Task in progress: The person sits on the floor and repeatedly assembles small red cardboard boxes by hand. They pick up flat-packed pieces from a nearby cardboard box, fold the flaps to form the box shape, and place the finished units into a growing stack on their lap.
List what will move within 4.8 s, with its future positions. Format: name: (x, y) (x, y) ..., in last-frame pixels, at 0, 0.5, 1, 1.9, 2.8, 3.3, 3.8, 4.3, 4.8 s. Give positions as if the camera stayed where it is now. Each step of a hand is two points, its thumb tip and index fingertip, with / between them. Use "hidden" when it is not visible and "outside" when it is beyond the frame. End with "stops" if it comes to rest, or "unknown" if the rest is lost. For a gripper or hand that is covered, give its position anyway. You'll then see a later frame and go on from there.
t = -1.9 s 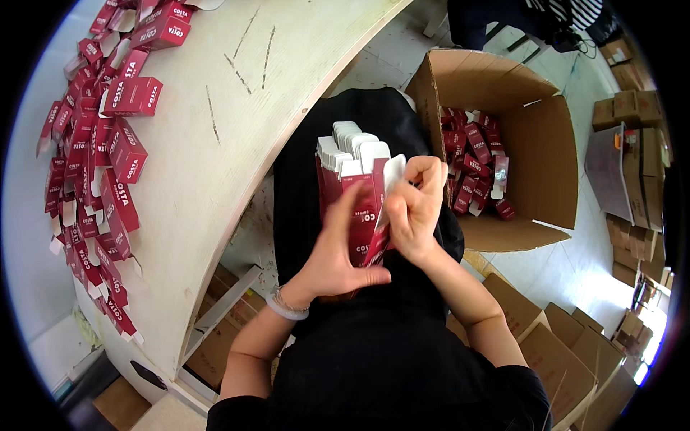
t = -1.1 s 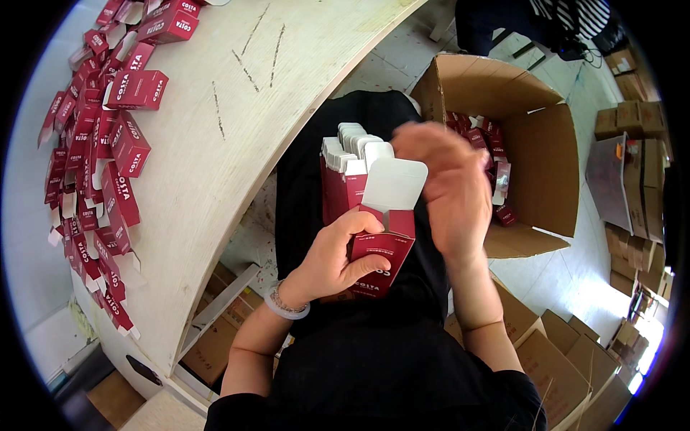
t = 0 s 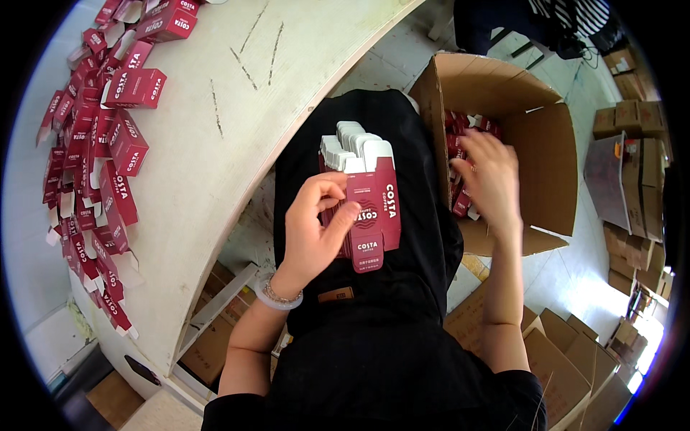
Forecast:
red Costa carton: (372, 210) (381, 220) (378, 238) (366, 238) (477, 198) (477, 198) hidden hidden hidden
red Costa carton: hidden (362, 196) (362, 196) (362, 196) (375, 228) (380, 235) (379, 232) (367, 228) (440, 234)
left hand: (358, 204)/(344, 197) (401, 294)/(391, 199) (391, 263)/(348, 172) (382, 261)/(338, 217) (341, 209)/(328, 190) (397, 248)/(350, 171) (391, 256)/(374, 213) (389, 255)/(350, 187) (392, 237)/(365, 172)
right hand: (463, 152)/(467, 140) (351, 240)/(388, 223) (372, 264)/(381, 220) (388, 218)/(373, 204) (360, 193)/(381, 188) (398, 238)/(408, 205) (449, 140)/(392, 148) (399, 219)/(384, 198) (450, 183)/(446, 178)

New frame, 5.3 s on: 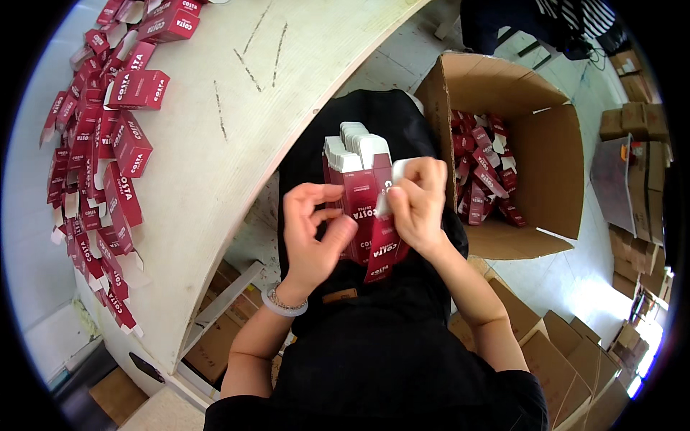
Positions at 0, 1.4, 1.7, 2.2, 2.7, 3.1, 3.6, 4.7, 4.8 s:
red Costa carton: (386, 228) (369, 240) (369, 231) (377, 236) hidden hidden hidden hidden hidden
red Costa carton: (362, 196) (362, 196) (362, 196) (362, 196) (370, 208) (371, 228) (364, 238) (381, 257) (381, 258)
left hand: (353, 223)/(326, 182) (396, 258)/(377, 216) (399, 259)/(352, 197) (413, 249)/(366, 201) (345, 201)/(334, 190) (351, 228)/(328, 195) (380, 283)/(395, 229) (389, 261)/(368, 198) (389, 266)/(374, 208)
right hand: (384, 190)/(396, 194) (402, 234)/(377, 215) (398, 230)/(382, 206) (389, 252)/(369, 219) (384, 181)/(385, 163) (366, 208)/(383, 190) (391, 252)/(414, 217) (386, 239)/(395, 225) (387, 239)/(398, 224)

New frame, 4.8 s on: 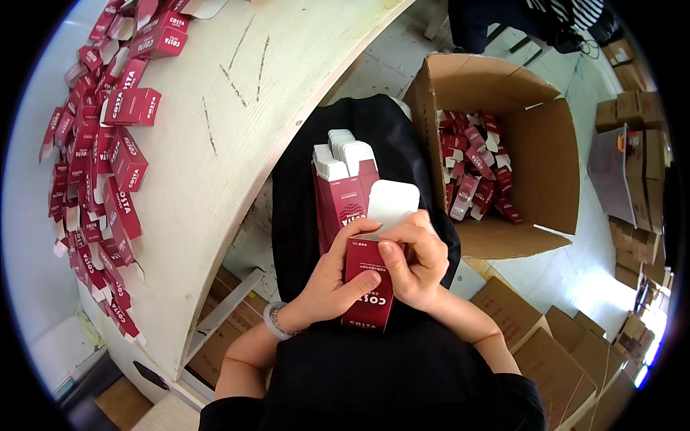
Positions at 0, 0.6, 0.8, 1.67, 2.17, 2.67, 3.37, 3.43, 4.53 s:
red Costa carton: (371, 264) (361, 239) (361, 238) (484, 190) hidden hidden hidden hidden hidden
red Costa carton: (349, 196) (349, 196) (349, 196) (360, 218) (374, 218) (343, 226) (377, 243) (378, 243) (494, 218)
left hand: (378, 271)/(362, 215) (382, 283)/(345, 216) (384, 279)/(338, 214) (330, 211)/(320, 205) (394, 290)/(379, 203) (366, 273)/(327, 176) (378, 273)/(375, 207) (379, 269)/(381, 215) (304, 202)/(312, 184)
right hand: (374, 246)/(384, 231) (383, 249)/(372, 223) (386, 244)/(375, 217) (354, 188)/(362, 174) (347, 274)/(387, 234) (363, 259)/(378, 205) (456, 177)/(391, 164) (459, 192)/(377, 184) (490, 158)/(489, 143)

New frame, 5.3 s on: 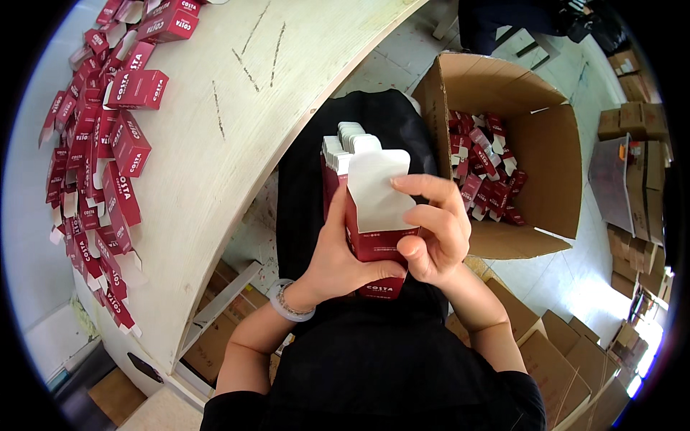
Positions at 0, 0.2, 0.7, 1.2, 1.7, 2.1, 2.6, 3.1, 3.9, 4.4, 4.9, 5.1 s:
red Costa carton: (379, 226) (382, 237) (368, 239) (388, 257) hidden hidden hidden hidden hidden hidden hidden hidden
red Costa carton: hidden (361, 181) (361, 181) (361, 181) (366, 211) (386, 223) (374, 243) (373, 259) (366, 233) (433, 235) hidden hidden
red Costa carton: hidden hidden hidden hidden hidden (351, 191) (351, 191) (351, 191) (351, 191) (351, 191) (372, 228) (377, 223)
left hand: (403, 268)/(362, 172) (395, 263)/(370, 182) (387, 264)/(346, 199) (415, 263)/(382, 204) (334, 199)/(316, 185) (391, 283)/(365, 191) (388, 251)/(373, 185) (383, 260)/(375, 229) (389, 265)/(343, 212) (386, 222)/(374, 216) (343, 217)/(321, 188) (396, 297)/(393, 228)
right hand: (388, 263)/(406, 218) (384, 266)/(400, 217) (399, 222)/(374, 203) (397, 244)/(383, 217) (368, 175)/(378, 163) (380, 202)/(400, 201) (369, 224)/(370, 210) (379, 247)/(382, 233) (389, 233)/(375, 216) (459, 188)/(452, 183) (350, 219)/(376, 203) (345, 265)/(398, 237)

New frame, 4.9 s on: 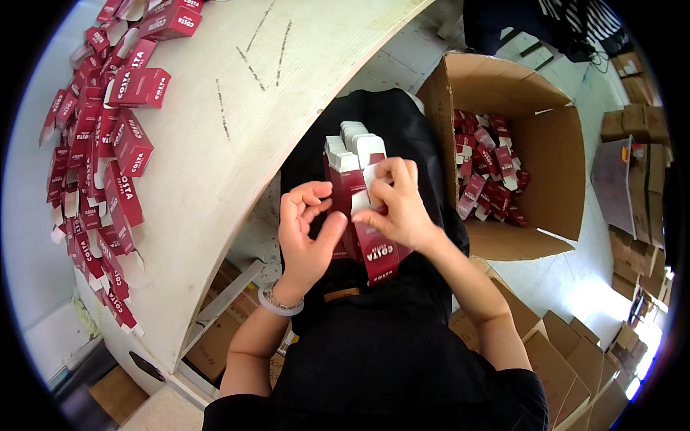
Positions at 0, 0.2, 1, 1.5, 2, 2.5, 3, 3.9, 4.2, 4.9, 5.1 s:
red Costa carton: (378, 232) (385, 229) (399, 242) (390, 245) (477, 209) hidden hidden hidden hidden hidden hidden
red Costa carton: hidden (369, 180) (369, 180) (369, 180) (369, 180) (384, 235) (401, 235) (384, 252) (425, 243) hidden hidden
red Costa carton: hidden hidden hidden hidden hidden hidden hidden (369, 180) (369, 180) (382, 222) (389, 230)
left hand: (348, 219)/(325, 190) (401, 298)/(398, 230) (388, 255)/(374, 211) (388, 254)/(357, 237) (373, 212)/(364, 209) (344, 226)/(317, 197) (388, 253)/(362, 182) (377, 246)/(354, 216) (368, 219)/(369, 219) (401, 300)/(383, 198) (403, 269)/(373, 178)
right hand: (354, 221)/(380, 204) (350, 268)/(403, 240) (422, 219)/(380, 217) (397, 223)/(388, 201) (521, 168)/(514, 162) (356, 217)/(389, 207) (386, 236)/(395, 207) (387, 243)/(368, 207) (435, 198)/(427, 186) (355, 252)/(398, 230) (401, 271)/(412, 209)

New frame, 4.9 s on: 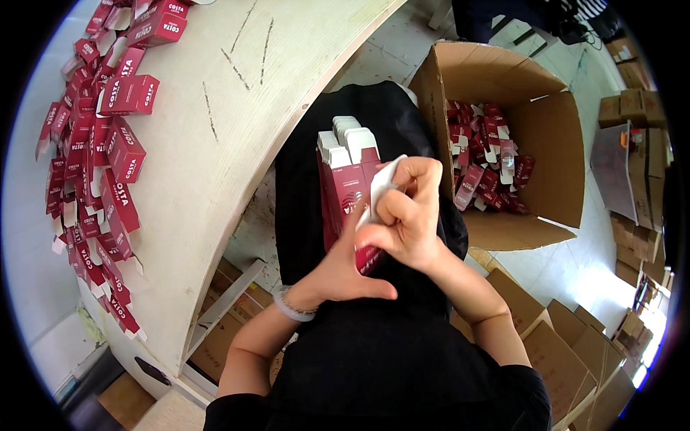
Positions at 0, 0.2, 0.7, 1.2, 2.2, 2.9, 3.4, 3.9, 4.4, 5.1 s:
red Costa carton: (374, 215) (379, 222) (383, 239) (371, 241) hidden hidden hidden hidden hidden hidden
red Costa carton: (351, 185) (351, 185) (351, 185) (351, 185) (370, 218) (383, 243) (369, 240) (394, 263) hidden hidden
red Costa carton: hidden hidden hidden hidden hidden (356, 180) (356, 180) (356, 180) (364, 212) (373, 236)
left hand: (398, 294)/(377, 192) (400, 263)/(366, 171) (387, 266)/(379, 224) (390, 263)/(349, 206) (322, 213)/(297, 188) (384, 252)/(371, 194) (383, 254)/(352, 198) (399, 258)/(372, 226) (324, 207)/(314, 199) (393, 259)/(375, 197)
right hand: (349, 246)/(393, 223) (394, 264)/(404, 201) (468, 152)/(409, 141) (393, 221)/(377, 200) (350, 194)/(369, 181) (381, 239)/(395, 205) (395, 224)/(377, 205) (401, 234)/(387, 212) (345, 184)/(359, 174) (399, 252)/(403, 200)

